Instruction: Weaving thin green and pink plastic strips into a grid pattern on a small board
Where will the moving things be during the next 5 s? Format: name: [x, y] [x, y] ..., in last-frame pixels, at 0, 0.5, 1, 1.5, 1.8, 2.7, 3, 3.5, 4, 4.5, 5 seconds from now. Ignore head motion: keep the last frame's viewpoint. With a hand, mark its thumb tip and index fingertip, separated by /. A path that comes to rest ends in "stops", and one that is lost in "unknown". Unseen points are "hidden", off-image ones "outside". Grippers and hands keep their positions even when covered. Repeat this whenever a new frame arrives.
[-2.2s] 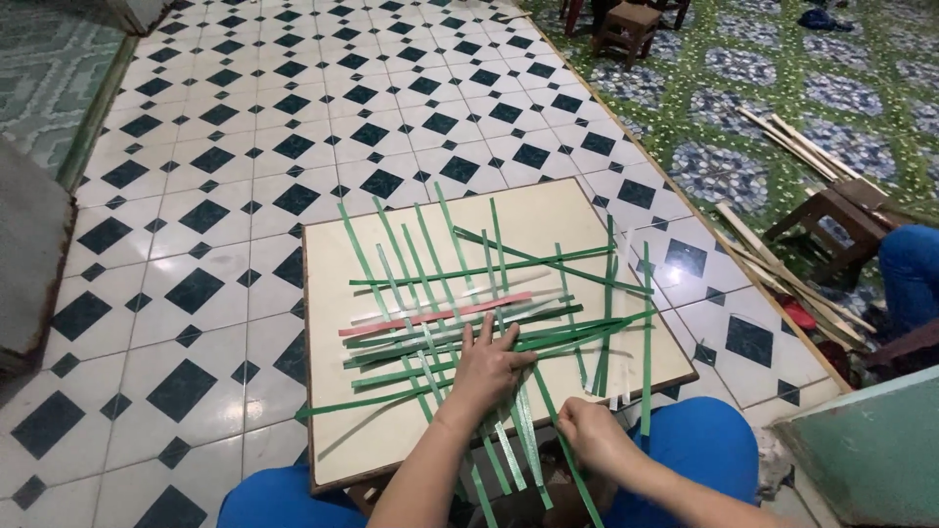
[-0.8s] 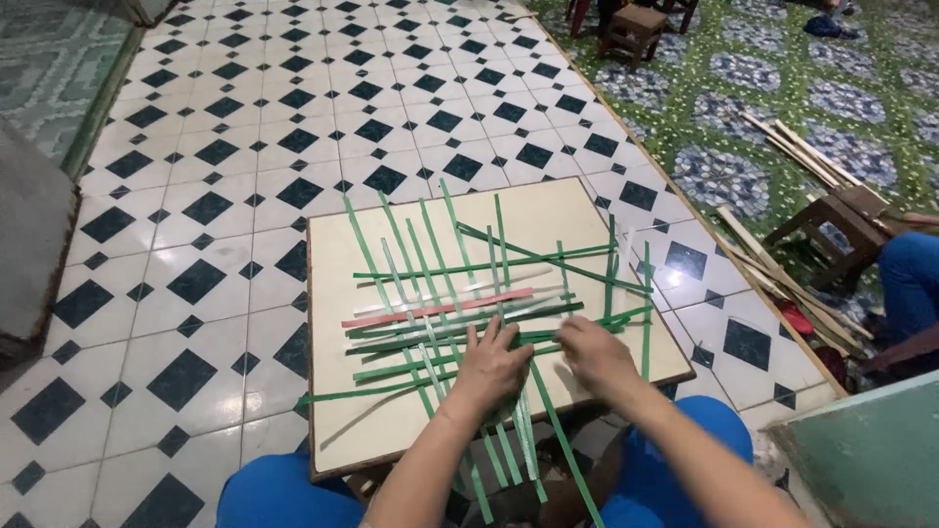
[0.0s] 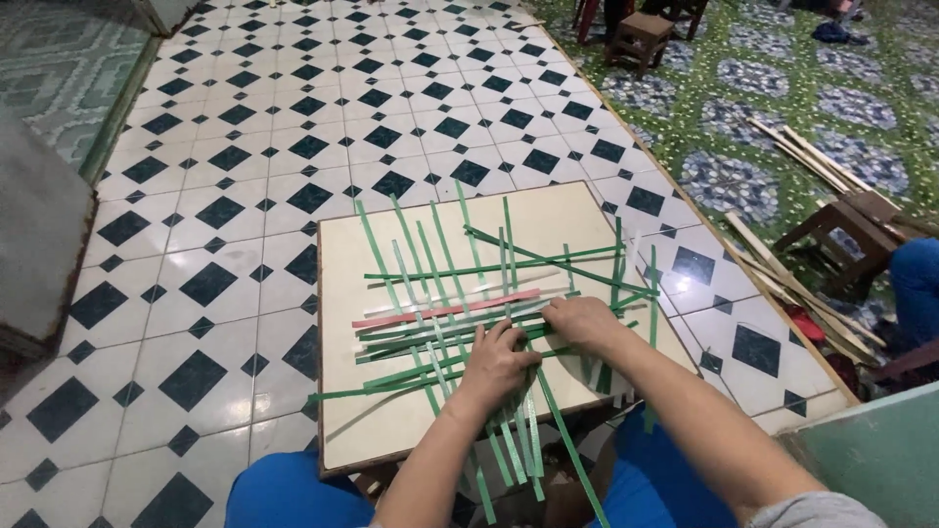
long green plastic strip: [566, 437] [566, 437] [566, 437] [566, 437] [566, 437] [559, 427] [555, 417] [564, 409] [560, 395] stops
left hand: [536, 361]/[538, 362] [541, 360]/[542, 360] [538, 360]/[540, 360] [535, 357]/[536, 357] [533, 365]/[541, 356] [518, 361]/[538, 347] [523, 358]/[531, 342] [524, 359]/[535, 351] stops
right hand: [557, 325]/[551, 322] [545, 347]/[548, 336] [541, 342]/[548, 344] [528, 330]/[530, 330] [568, 438]/[569, 448] [550, 407]/[550, 413] [547, 391]/[548, 397] [559, 393]/[556, 396] [549, 300]/[554, 305] [548, 308]/[556, 303] [525, 302]/[535, 306]

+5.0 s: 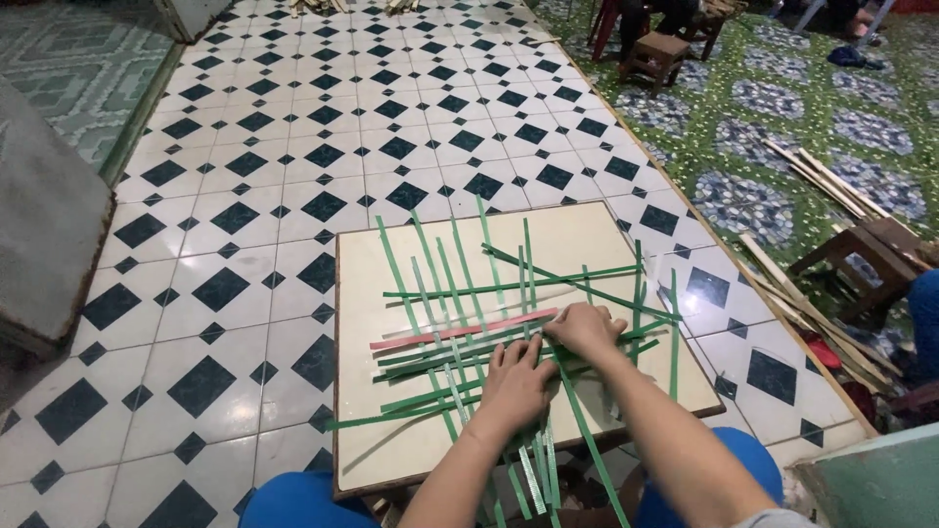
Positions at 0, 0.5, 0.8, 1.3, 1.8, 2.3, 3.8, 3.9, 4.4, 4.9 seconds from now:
left hand: [552, 384]/[551, 376] [561, 382]/[552, 376] [563, 386]/[550, 375] [552, 390]/[551, 373] [553, 392]/[557, 373] [552, 391]/[556, 369] [552, 388]/[558, 371] [552, 387]/[558, 371] [552, 390]/[569, 362] [553, 391]/[567, 361]
right hand: [545, 326]/[554, 330] [568, 343]/[575, 329] [562, 336]/[569, 337] [547, 337]/[550, 334] [594, 453]/[593, 447] [588, 447]/[589, 452] [540, 327]/[557, 327] [543, 327]/[554, 326] [575, 337]/[568, 328] [578, 332]/[573, 330]

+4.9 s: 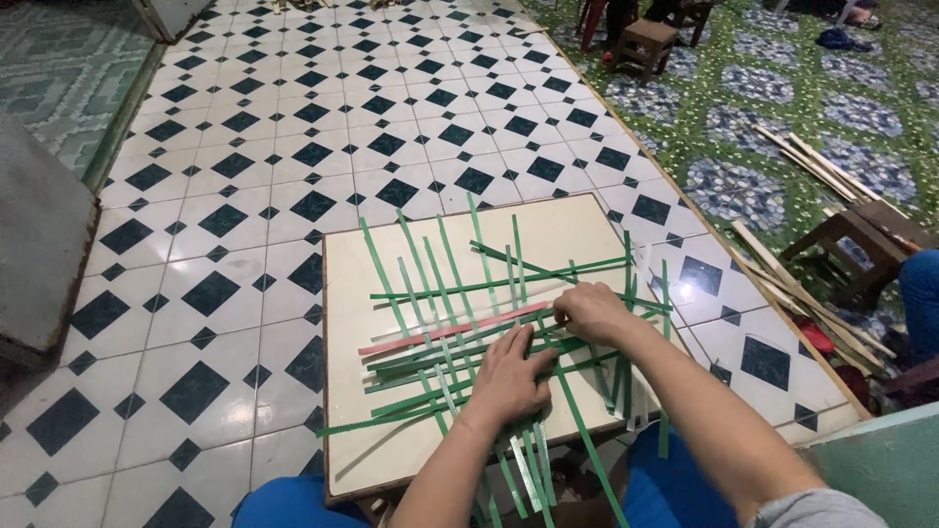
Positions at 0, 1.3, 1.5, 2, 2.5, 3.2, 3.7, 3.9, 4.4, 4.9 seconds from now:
long green plastic strip: [578, 415] [582, 408] [582, 406] [582, 406] [581, 412] [577, 409] [589, 409] [594, 415] [597, 423] [605, 445]
left hand: [544, 386]/[558, 355] [545, 386]/[554, 355] [544, 384]/[555, 355] [544, 383]/[555, 354] [543, 383]/[550, 358] [544, 383]/[550, 359] [545, 382]/[553, 359] [550, 384]/[563, 355] [550, 386]/[544, 336] [554, 386]/[546, 336]
right hand: [569, 325]/[563, 324] [539, 298]/[539, 305] [578, 293]/[576, 295] [561, 306]/[564, 304] [541, 329]/[548, 324] [534, 307]/[536, 288] [555, 325]/[551, 311] [562, 395]/[567, 366] [611, 464]/[596, 419] [611, 487]/[608, 446]

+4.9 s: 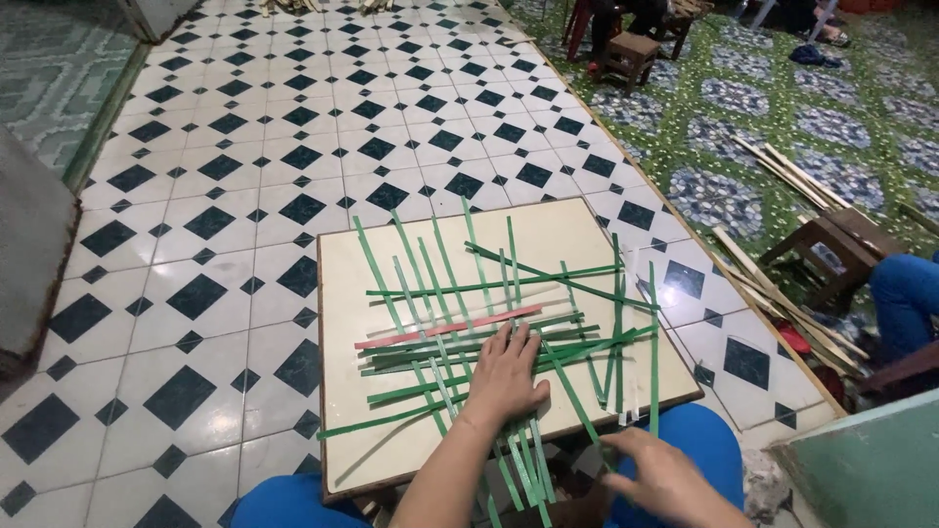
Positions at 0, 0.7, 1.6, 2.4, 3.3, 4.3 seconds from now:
long green plastic strip: [596, 439] [620, 443] [659, 436] [579, 425] stops
left hand: [546, 381]/[538, 333] [547, 384]/[537, 338] [541, 382]/[548, 342] [550, 384]/[551, 346] [545, 386]/[549, 351] [549, 385]/[552, 344]
right hand: [602, 479]/[599, 440] [565, 387]/[561, 372] [566, 374]/[557, 368] [547, 323]/[552, 323] [551, 340]/[562, 344] [605, 440]/[594, 466]

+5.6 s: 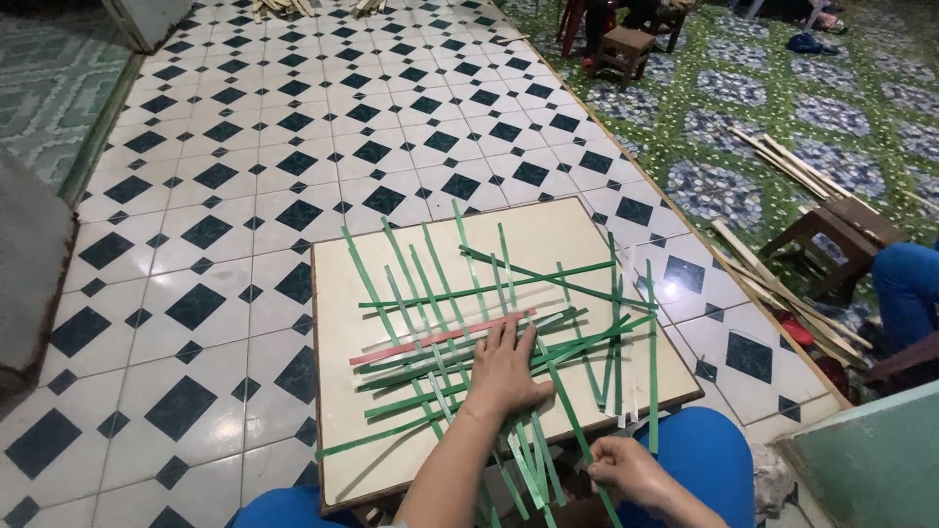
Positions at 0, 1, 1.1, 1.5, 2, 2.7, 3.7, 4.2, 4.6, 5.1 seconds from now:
long green plastic strip: [581, 439] [582, 438] [583, 438] [583, 437] [583, 432] [577, 426] [576, 419] [576, 419] [576, 419] [576, 409]
left hand: [552, 384]/[533, 325] [554, 387]/[526, 334] [555, 386]/[526, 332] [553, 385]/[526, 333] [554, 386]/[526, 333] [555, 388]/[525, 332] [553, 385]/[542, 342] [556, 386]/[541, 345] [554, 382]/[540, 337] [552, 383]/[539, 334]
right hand: [587, 466]/[599, 470] [584, 454]/[594, 465] [585, 456]/[596, 468] [586, 448]/[594, 464] [601, 436]/[598, 438] [548, 338]/[543, 335] [552, 330]/[551, 326] [524, 314]/[526, 313] [531, 311]/[526, 311] [519, 291]/[520, 296]

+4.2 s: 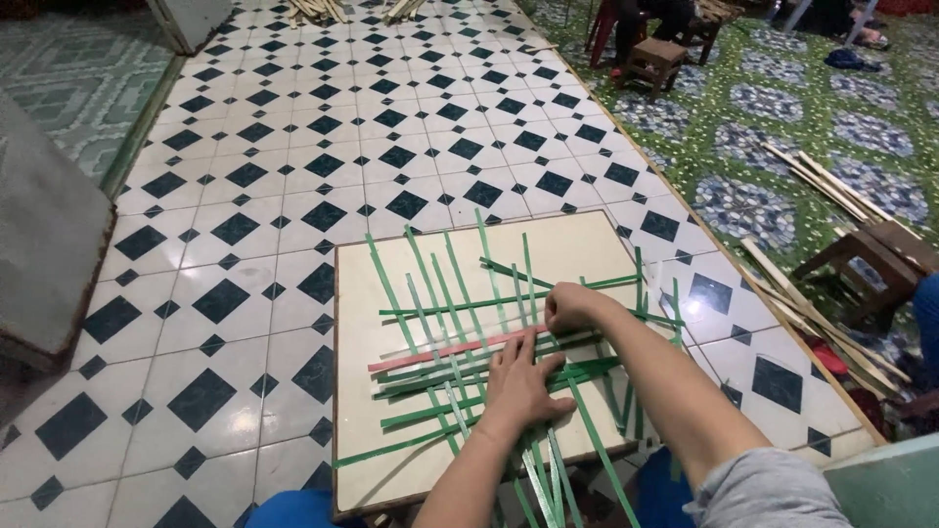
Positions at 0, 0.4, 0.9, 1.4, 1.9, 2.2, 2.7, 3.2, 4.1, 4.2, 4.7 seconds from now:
long green plastic strip: [596, 440] [596, 440] [597, 431] [595, 422] [589, 420] [591, 421] [589, 415] [580, 404] [567, 377] [569, 376] [571, 386]
right hand: [546, 329]/[548, 328] [554, 327]/[548, 327] [542, 306]/[543, 311] [535, 299]/[534, 293] [545, 310]/[552, 322] [549, 314]/[555, 324] [552, 304]/[544, 302] [548, 300]/[546, 300] [548, 322]/[546, 313] [549, 326]/[547, 312] [549, 300]/[543, 305]

